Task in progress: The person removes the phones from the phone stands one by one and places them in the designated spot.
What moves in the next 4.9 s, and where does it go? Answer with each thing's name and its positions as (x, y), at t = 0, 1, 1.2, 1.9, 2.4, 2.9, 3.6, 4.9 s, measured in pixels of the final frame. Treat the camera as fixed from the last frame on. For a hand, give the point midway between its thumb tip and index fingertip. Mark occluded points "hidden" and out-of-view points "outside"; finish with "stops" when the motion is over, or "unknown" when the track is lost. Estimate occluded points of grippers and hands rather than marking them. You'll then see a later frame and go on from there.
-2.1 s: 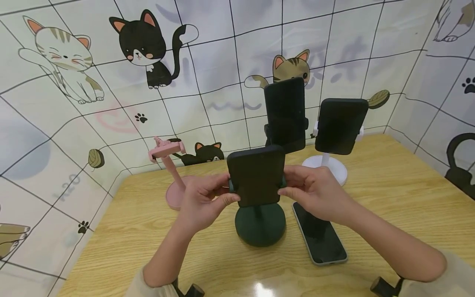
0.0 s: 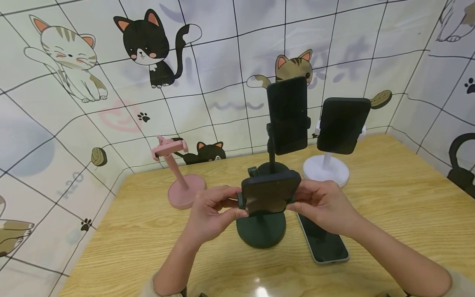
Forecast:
dark green phone stand: (260, 224) (262, 225) (262, 226) (251, 232) (250, 232) (249, 230) (250, 230) (253, 228)
black phone: (269, 194) (268, 192) (268, 193) (259, 194) (255, 192) (256, 192) (256, 190) (259, 189)
left hand: (250, 204) (249, 200) (247, 190) (261, 187) (262, 193) (261, 197) stops
right hand: (288, 202) (288, 198) (290, 192) (248, 181) (246, 181) (251, 180) stops

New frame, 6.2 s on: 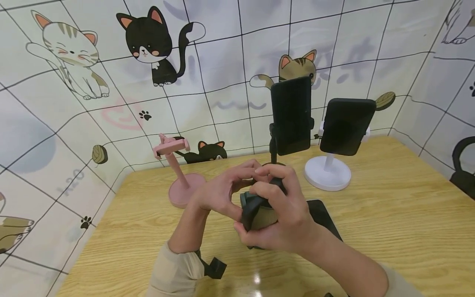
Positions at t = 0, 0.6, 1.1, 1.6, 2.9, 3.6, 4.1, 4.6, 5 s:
dark green phone stand: (247, 203) (249, 205) (261, 217) (261, 216) (245, 185) (232, 173) stops
black phone: (260, 214) (267, 220) (305, 217) (349, 214) (379, 230) (374, 231) (370, 231) stops
left hand: (265, 201) (262, 201) (269, 201) (273, 195) (250, 162) (236, 151) (233, 147) stops
right hand: (249, 206) (258, 215) (297, 196) (337, 185) (354, 201) (349, 204) (346, 205) (341, 208) (341, 208)

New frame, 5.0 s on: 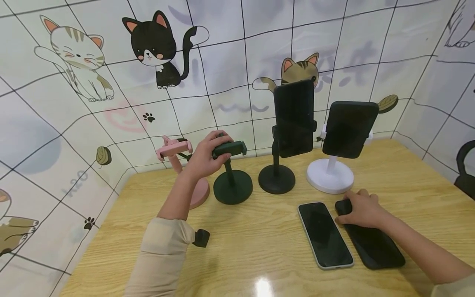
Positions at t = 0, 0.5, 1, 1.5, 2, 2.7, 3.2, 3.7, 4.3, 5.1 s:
left hand: (235, 149) (235, 149) (235, 149) (232, 145) (241, 138) (273, 131) (283, 130) (281, 131) (282, 133) (278, 136)
right hand: (343, 212) (344, 212) (344, 213) (343, 198) (326, 170) (316, 128) (313, 128) (314, 129) (315, 131) (316, 137)

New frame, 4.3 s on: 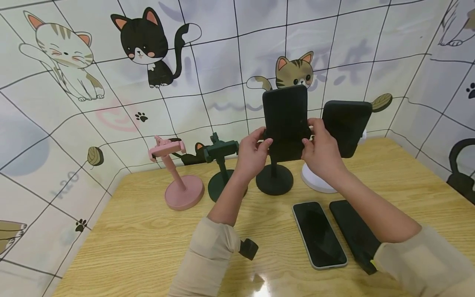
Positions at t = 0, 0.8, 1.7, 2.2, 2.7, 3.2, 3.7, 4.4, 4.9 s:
black phone stand: (274, 168) (274, 171) (258, 202) (246, 219) (245, 228) (246, 232) stops
large black phone: (286, 123) (286, 126) (276, 144) (261, 162) (256, 173) (252, 178) (253, 180) stops
left hand: (275, 133) (272, 136) (259, 162) (243, 179) (242, 192) (240, 196) (239, 198) (238, 199) (226, 181)
right hand: (309, 131) (310, 136) (303, 161) (285, 177) (281, 187) (280, 191) (280, 193) (279, 192) (274, 168)

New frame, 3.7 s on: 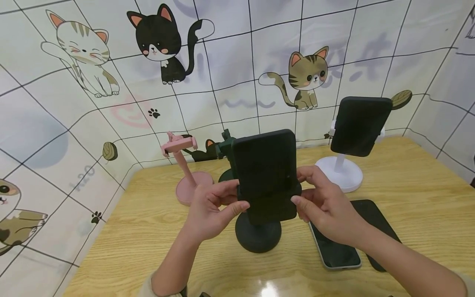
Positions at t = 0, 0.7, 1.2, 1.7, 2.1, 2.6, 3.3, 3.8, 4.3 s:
large black phone: (266, 177) (265, 177) (265, 177) (252, 173) (245, 169) (245, 169) (246, 170) (247, 171) (244, 177)
left hand: (252, 195) (251, 195) (240, 176) (261, 184) (251, 200) (249, 202) (256, 199) (255, 199) (255, 191)
right hand: (294, 190) (292, 189) (288, 164) (239, 160) (237, 150) (239, 154) (240, 154) (241, 154) (236, 162)

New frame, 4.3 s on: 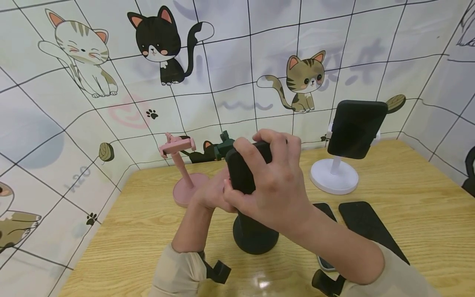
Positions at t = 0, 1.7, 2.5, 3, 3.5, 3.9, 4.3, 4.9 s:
black phone stand: (255, 234) (256, 237) (244, 236) (255, 226) (269, 194) (279, 176) (282, 172) (282, 169)
large black phone: (244, 177) (244, 178) hidden hidden (361, 239) (388, 253) (416, 240) (425, 238)
left hand: (254, 192) (256, 183) (267, 192) (273, 182) (284, 160) (297, 147) (300, 144) (300, 134)

